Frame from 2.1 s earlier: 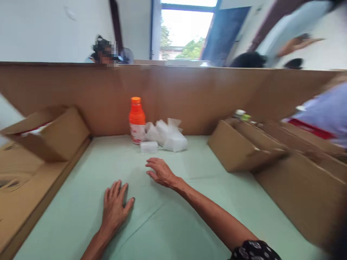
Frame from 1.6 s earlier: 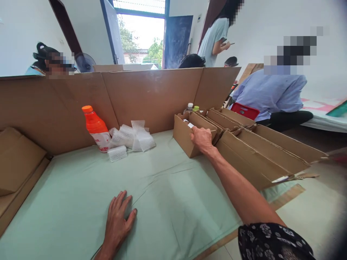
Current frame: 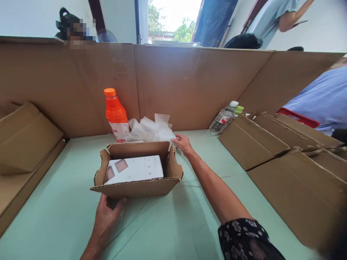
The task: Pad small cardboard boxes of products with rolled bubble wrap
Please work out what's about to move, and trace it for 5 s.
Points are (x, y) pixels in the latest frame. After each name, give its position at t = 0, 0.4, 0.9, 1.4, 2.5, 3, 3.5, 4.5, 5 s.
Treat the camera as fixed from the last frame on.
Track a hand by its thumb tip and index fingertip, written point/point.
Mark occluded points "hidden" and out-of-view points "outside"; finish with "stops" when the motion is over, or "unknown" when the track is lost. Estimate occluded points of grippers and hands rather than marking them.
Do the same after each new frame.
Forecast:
bubble wrap sheet: (164, 133) (192, 171) (189, 200) (189, 200) (189, 200) (189, 200) (183, 197) (149, 239) (145, 244)
bubble wrap sheet: hidden (167, 136) (167, 136) (164, 135) outside outside outside outside outside
left hand: (124, 195)/(115, 186) (126, 194)/(116, 186) (124, 190)/(113, 179) (124, 189)/(116, 182) (154, 253)/(151, 230) (129, 246)/(129, 224) outside outside outside
right hand: (171, 136)/(174, 134) (205, 170)/(201, 169) (187, 151)/(182, 148) (169, 136)/(170, 138) outside outside/(159, 249) (199, 234)/(190, 218) outside (156, 259)/(146, 257)

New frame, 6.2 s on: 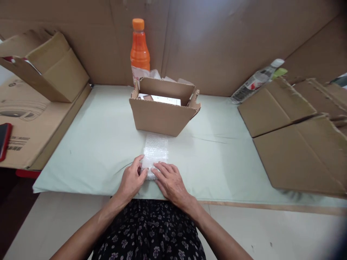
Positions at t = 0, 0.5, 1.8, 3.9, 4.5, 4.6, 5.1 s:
cardboard box with white carton: (163, 108) (163, 108) (163, 108) (167, 106) (170, 107) (171, 108) (170, 105)
bubble wrap sheet: (156, 152) (154, 160) (153, 179) (195, 99) (197, 99) (195, 99) (184, 106)
bubble wrap sheet: (152, 168) (152, 177) hidden hidden hidden hidden hidden
left hand: (146, 169)/(145, 157) (147, 180)/(151, 171) (153, 185)/(147, 162) (185, 97)/(189, 101) (187, 104)/(186, 105) (184, 105)/(183, 107) (177, 101)/(180, 107)
right hand: (157, 181)/(150, 172) (157, 179)/(151, 172) (153, 184)/(154, 166) (197, 95)/(204, 94) (193, 100)/(197, 105) (194, 102)/(196, 99) (190, 111)/(190, 112)

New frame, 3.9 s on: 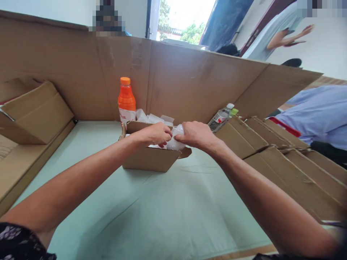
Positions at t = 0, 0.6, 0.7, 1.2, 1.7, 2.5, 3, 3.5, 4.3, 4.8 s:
cardboard box with white carton: (152, 150) (155, 149) (155, 150) (155, 149) (155, 149) (79, 176) outside outside hidden hidden
cardboard box with tissue packs: (290, 181) (290, 181) (290, 181) (290, 181) (290, 181) (290, 181) (290, 181) (290, 181) (290, 181) (295, 198)
bubble wrap sheet: (176, 139) (178, 139) (176, 139) (167, 145) (173, 148) (119, 151) hidden hidden hidden hidden
left hand: (168, 140)/(172, 143) (169, 143)/(169, 144) (167, 144)/(167, 146) (161, 142)/(164, 146) (130, 133)/(129, 124) (58, 219)/(38, 200) outside outside (100, 215)/(101, 203) unknown
right hand: (177, 136)/(183, 134) (174, 141)/(179, 145) (175, 143)/(177, 138) (173, 149)/(174, 150) (201, 151)/(196, 150) (116, 171)/(120, 164) unknown

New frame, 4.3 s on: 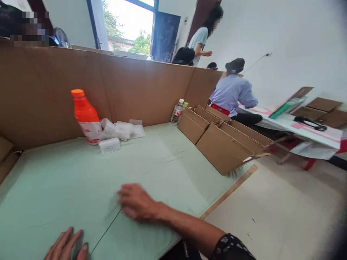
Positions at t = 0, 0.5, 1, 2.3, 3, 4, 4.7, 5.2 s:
cardboard box with tissue packs: (223, 149) (225, 152) (146, 172) (116, 147) (118, 149) stops
long bubble wrap sheet: (124, 130) (124, 130) (124, 130) (158, 113) (166, 191) (165, 180) (165, 180) (164, 193)
bubble wrap sheet: (108, 129) (108, 129) (108, 129) (108, 129) (108, 129) (149, 125) (153, 193) (129, 219)
right hand: (125, 206)/(120, 200) (225, 147)/(226, 150) (184, 161)/(181, 158) (162, 118)/(161, 116) (180, 190)/(170, 186) (160, 124)/(158, 126) (169, 205)/(166, 205) (166, 167)/(164, 163)

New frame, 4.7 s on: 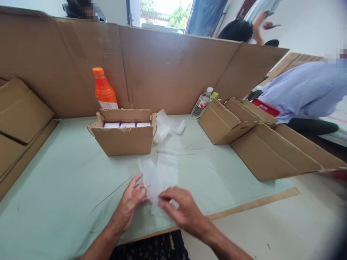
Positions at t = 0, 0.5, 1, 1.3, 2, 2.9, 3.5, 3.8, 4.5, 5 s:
long bubble wrap sheet: (169, 173) (166, 185) (160, 164) (160, 164) (160, 164) (160, 164) (160, 175) (160, 172) (162, 172) (164, 173)
bubble wrap sheet: (151, 182) (128, 196) (125, 208) (147, 214) (159, 217) (159, 205) (158, 201) (159, 197) (157, 190) (158, 194)
left hand: (145, 186)/(141, 174) (122, 188)/(118, 174) (120, 200)/(122, 190) (142, 210)/(145, 203) (153, 234)/(152, 225) (148, 212)/(151, 202) (146, 211)/(149, 194) (152, 221)/(157, 207) (150, 203)/(151, 187) (144, 205)/(153, 195)
right hand: (164, 199)/(161, 197) (174, 161)/(173, 156) (166, 164)/(167, 157) (167, 185)/(159, 183) (178, 196)/(175, 181) (178, 219)/(177, 204) (170, 222)/(166, 225) (171, 215)/(165, 217) (163, 207)/(158, 200) (165, 207)/(161, 196)

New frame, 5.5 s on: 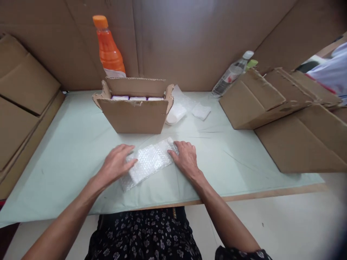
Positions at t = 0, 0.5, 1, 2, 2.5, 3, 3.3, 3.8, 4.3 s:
cardboard box with tissue packs: (136, 107) (136, 107) (136, 107) (136, 107) (136, 107) (136, 107) (136, 107) (147, 117) (66, 98)
long bubble wrap sheet: (164, 150) (191, 125) (189, 123) stops
bubble wrap sheet: (144, 165) (145, 158) (145, 151) (140, 86) (139, 98) (139, 97) (138, 97) (143, 113) (61, 90)
left hand: (130, 157)/(134, 149) (117, 160)/(122, 163) (123, 165)/(132, 159) (81, 98)/(91, 95) (112, 95)/(116, 100) unknown
right hand: (171, 149)/(174, 146) (212, 121)/(214, 119) (138, 159)/(134, 151) (176, 94)/(168, 86) (164, 101)/(164, 103) (152, 92)/(160, 100) (181, 109)/(180, 109) (164, 122)/(167, 120) (91, 111)/(91, 102)

